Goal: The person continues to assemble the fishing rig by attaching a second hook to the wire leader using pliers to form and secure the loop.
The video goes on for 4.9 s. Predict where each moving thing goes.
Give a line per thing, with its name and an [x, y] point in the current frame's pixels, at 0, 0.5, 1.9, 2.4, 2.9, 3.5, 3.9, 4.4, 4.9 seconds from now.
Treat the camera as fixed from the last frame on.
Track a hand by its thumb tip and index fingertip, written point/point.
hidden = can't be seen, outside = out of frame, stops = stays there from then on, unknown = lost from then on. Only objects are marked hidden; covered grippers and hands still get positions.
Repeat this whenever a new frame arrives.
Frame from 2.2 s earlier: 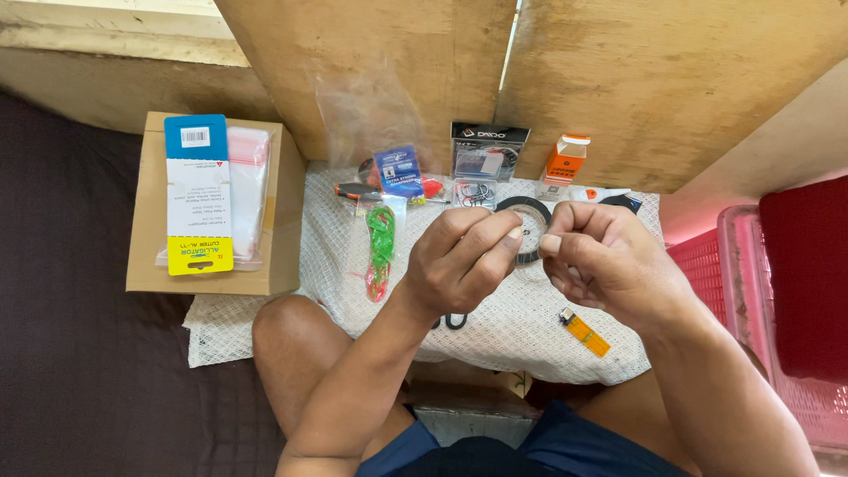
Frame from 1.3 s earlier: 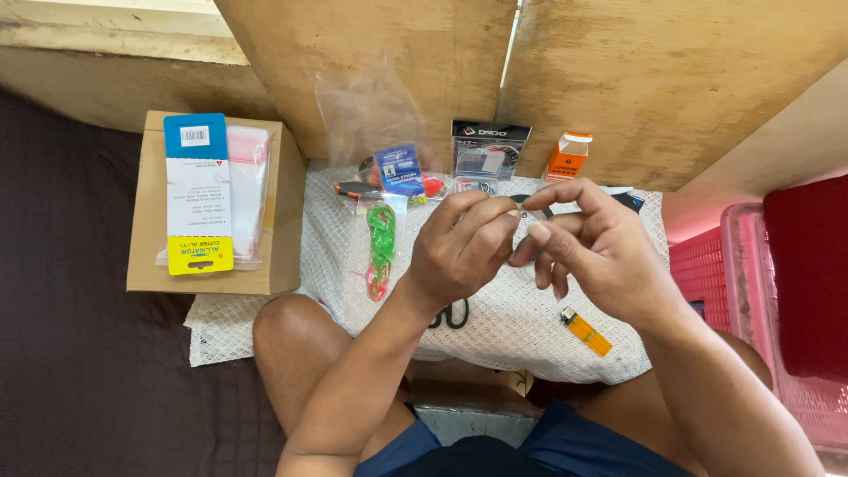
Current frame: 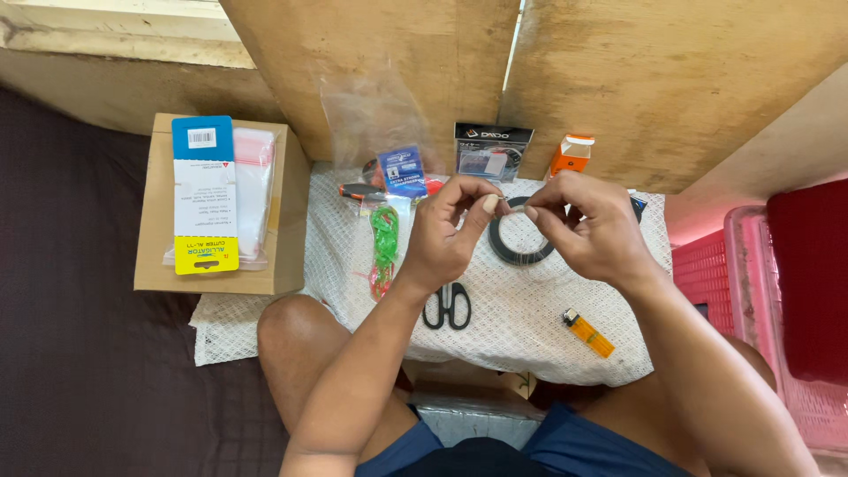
small dark fishing hook: [511, 209] hidden [509, 218] [521, 227] [514, 215] [501, 213] [505, 221] [501, 217] [519, 227]
thin clear fishing line: [519, 209] [533, 201] [522, 222] [523, 232] [518, 222] [525, 222] [539, 226] [541, 222] [532, 233]
left hand: [495, 197]/[501, 194] [440, 178]/[447, 182] [501, 217]/[495, 222] [513, 225]/[512, 228] [505, 214]/[508, 212] [491, 213]/[497, 214] [491, 219]/[500, 221] [485, 216]/[492, 216] [505, 226]/[510, 216]
right hand: [531, 210]/[529, 210] [624, 216]/[625, 216] [541, 243]/[501, 189] [520, 237]/[522, 223] [524, 233]/[531, 218] [555, 229]/[572, 252] [576, 227]/[636, 259] [588, 220]/[637, 253] [532, 233]/[551, 191]

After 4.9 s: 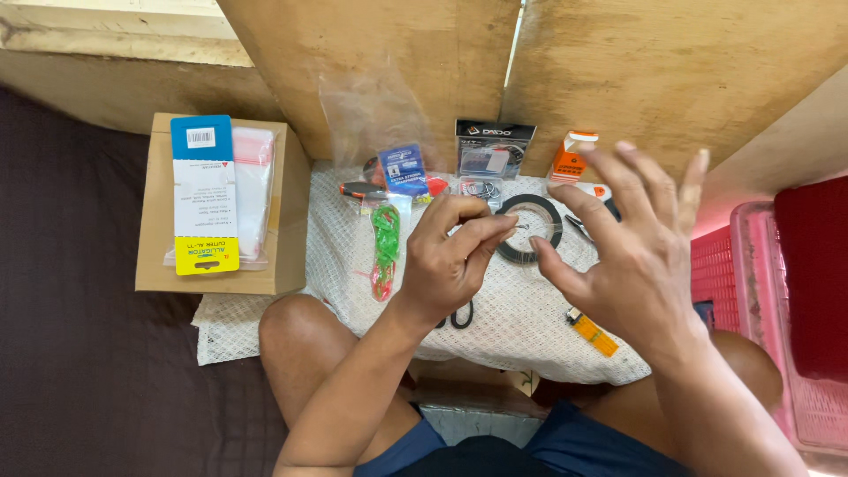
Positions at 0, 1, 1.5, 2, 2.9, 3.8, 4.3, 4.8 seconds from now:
small dark fishing hook: [522, 227] [523, 238] [506, 227] [488, 211] [499, 232] [409, 200] [394, 197] [379, 192]
thin clear fishing line: [535, 233] [526, 241] [517, 230] [516, 200] [571, 192] [532, 193] [545, 201] [546, 197]
left hand: [508, 226]/[512, 216] [508, 240]/[515, 238] [491, 224]/[496, 218] [480, 205]/[470, 217] [483, 239]/[465, 249] [401, 204]/[391, 222] [387, 199]/[378, 217] [372, 193]/[364, 211]
right hand: [535, 233]/[554, 190] [527, 234]/[522, 237] [525, 228]/[531, 225] [555, 188]/[551, 185] [663, 113]/[655, 148] [660, 184]/[662, 203] [701, 201]/[704, 219] [725, 198]/[722, 213]

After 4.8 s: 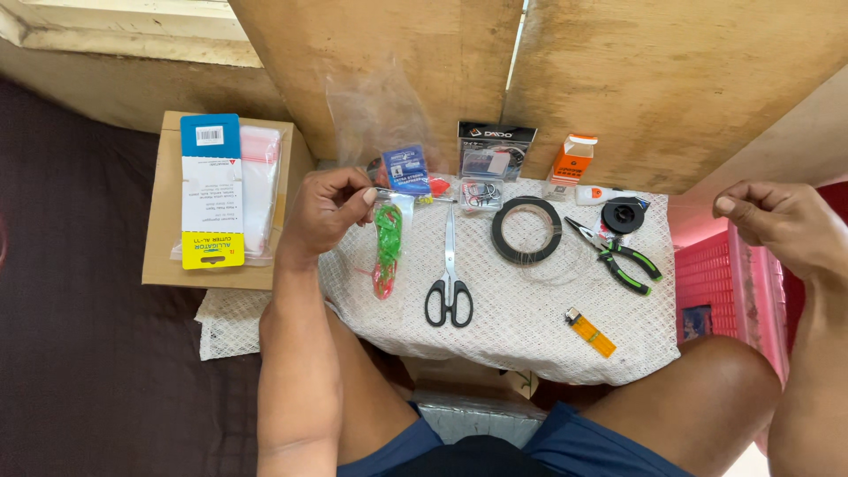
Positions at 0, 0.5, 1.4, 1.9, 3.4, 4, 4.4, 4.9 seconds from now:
small dark fishing hook: [383, 189] [369, 182] [343, 167] [338, 174] hidden [507, 220] [529, 203] [526, 200]
thin clear fishing line: [546, 197] [533, 194] [525, 190] [528, 196] [601, 219] [504, 218] [539, 205] [536, 201]
left hand: [376, 191]/[368, 208] [361, 183]/[355, 196] [333, 169]/[330, 184] [327, 172]/[325, 189] [454, 240]/[453, 247] [494, 218]/[491, 226] [481, 187]/[478, 184] [477, 199]/[474, 199]
right hand: [721, 201]/[719, 216] [702, 201]/[704, 217] [702, 210]/[704, 228] [711, 215]/[716, 234] [804, 190]/[805, 164] [523, 231]/[519, 214] [544, 205]/[542, 197] [541, 203]/[540, 197]

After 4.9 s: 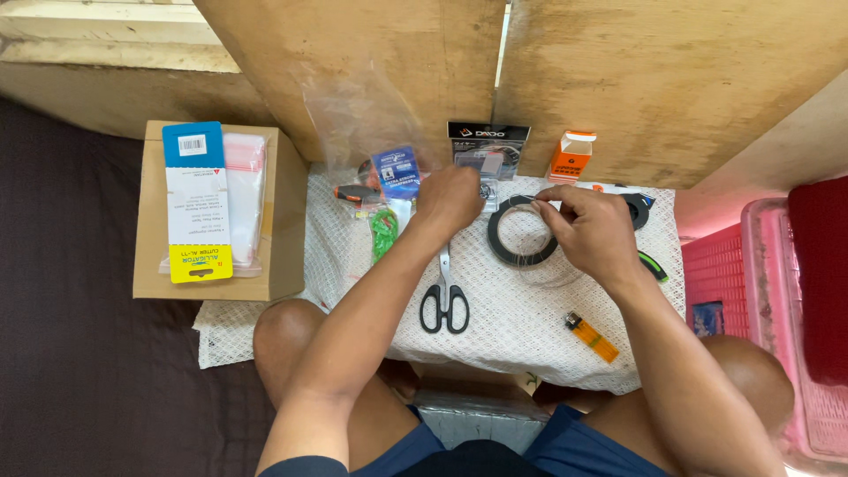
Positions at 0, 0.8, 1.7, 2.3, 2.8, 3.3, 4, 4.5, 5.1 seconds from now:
small dark fishing hook: [522, 201] [500, 210] hidden hidden hidden hidden hidden hidden hidden
small dark fishing hook: hidden [469, 213] [481, 236] [490, 250] hidden hidden [455, 208] [473, 224] [474, 225]
thin clear fishing line: [533, 201] [492, 210] [488, 242] [496, 243] [513, 206] [568, 184] [499, 217] [484, 234] [484, 231]
left hand: [473, 198]/[471, 198] [464, 212]/[459, 208] [477, 242]/[471, 236] [486, 254]/[489, 246] [453, 218]/[455, 218] [366, 188]/[366, 193] [454, 218]/[450, 217] [468, 227]/[469, 223] [466, 229]/[468, 230]
right hand: [539, 204]/[537, 198] [514, 214]/[510, 207] [497, 243]/[488, 231] [506, 237]/[503, 231] [576, 189]/[557, 166] unknown

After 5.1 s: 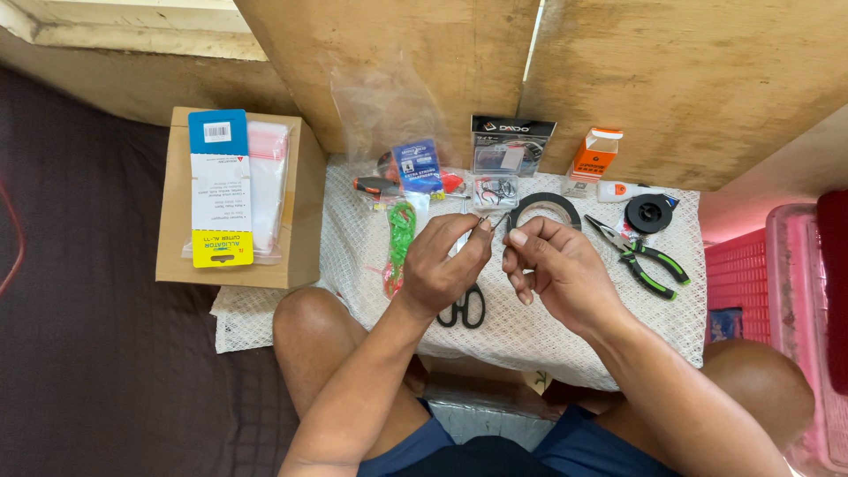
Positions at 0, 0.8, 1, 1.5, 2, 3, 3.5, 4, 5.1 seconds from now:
small dark fishing hook: hidden hidden hidden hidden hidden [468, 351] [443, 267] hidden [537, 217]
thin clear fishing line: [507, 229] [511, 231] [512, 227] [571, 200] [639, 177] [646, 200] [631, 217] [628, 234] [525, 210]
left hand: [490, 226]/[492, 227] [501, 239]/[499, 241] [501, 235]/[501, 239] [501, 239]/[499, 240] [484, 231]/[483, 230] [490, 241]/[486, 246] [472, 229]/[468, 234] [482, 231]/[483, 229] [500, 215]/[503, 211]
right hand: [515, 235]/[513, 243] [523, 224]/[522, 221] [526, 218]/[528, 220] [644, 160]/[653, 169] [814, 133]/[811, 144] [844, 178]/[829, 171] unknown

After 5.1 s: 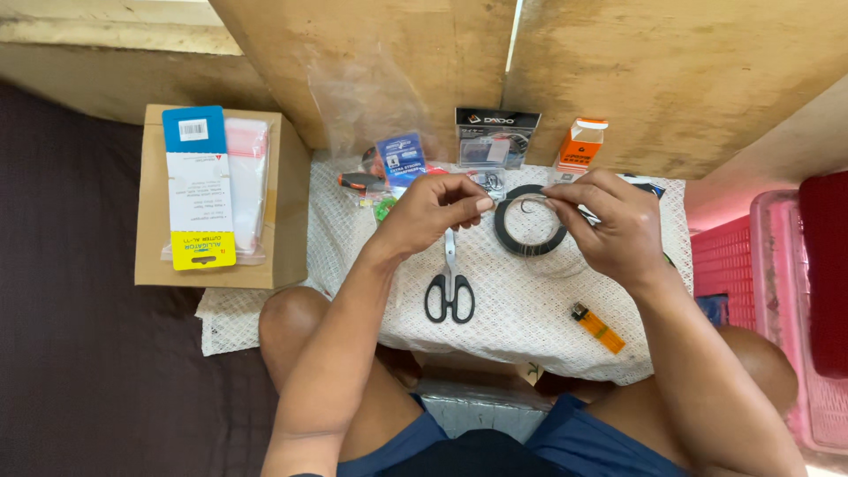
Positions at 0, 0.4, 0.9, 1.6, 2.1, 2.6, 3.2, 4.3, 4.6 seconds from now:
small dark fishing hook: [527, 205] [522, 218] [522, 221] [523, 218] [517, 224] [519, 225] [517, 228] [508, 234] hidden
thin clear fishing line: [515, 199] [508, 209] [504, 209] [502, 211] [497, 211] [499, 216] [503, 218] [509, 234] [514, 231]
left hand: [490, 204]/[493, 200] [479, 210]/[481, 204] [466, 209]/[462, 210] [462, 212]/[460, 215] [462, 208]/[460, 212] [465, 216]/[466, 217] [470, 211]/[485, 206] [501, 238]/[503, 235] [503, 233]/[507, 210]
right hand: [549, 195]/[545, 193] [540, 208]/[534, 208] [539, 212]/[536, 215] [543, 208]/[539, 214] [537, 213]/[532, 219] [540, 214]/[535, 221] [538, 217]/[532, 224] [515, 231]/[512, 233] [521, 225]/[517, 230]

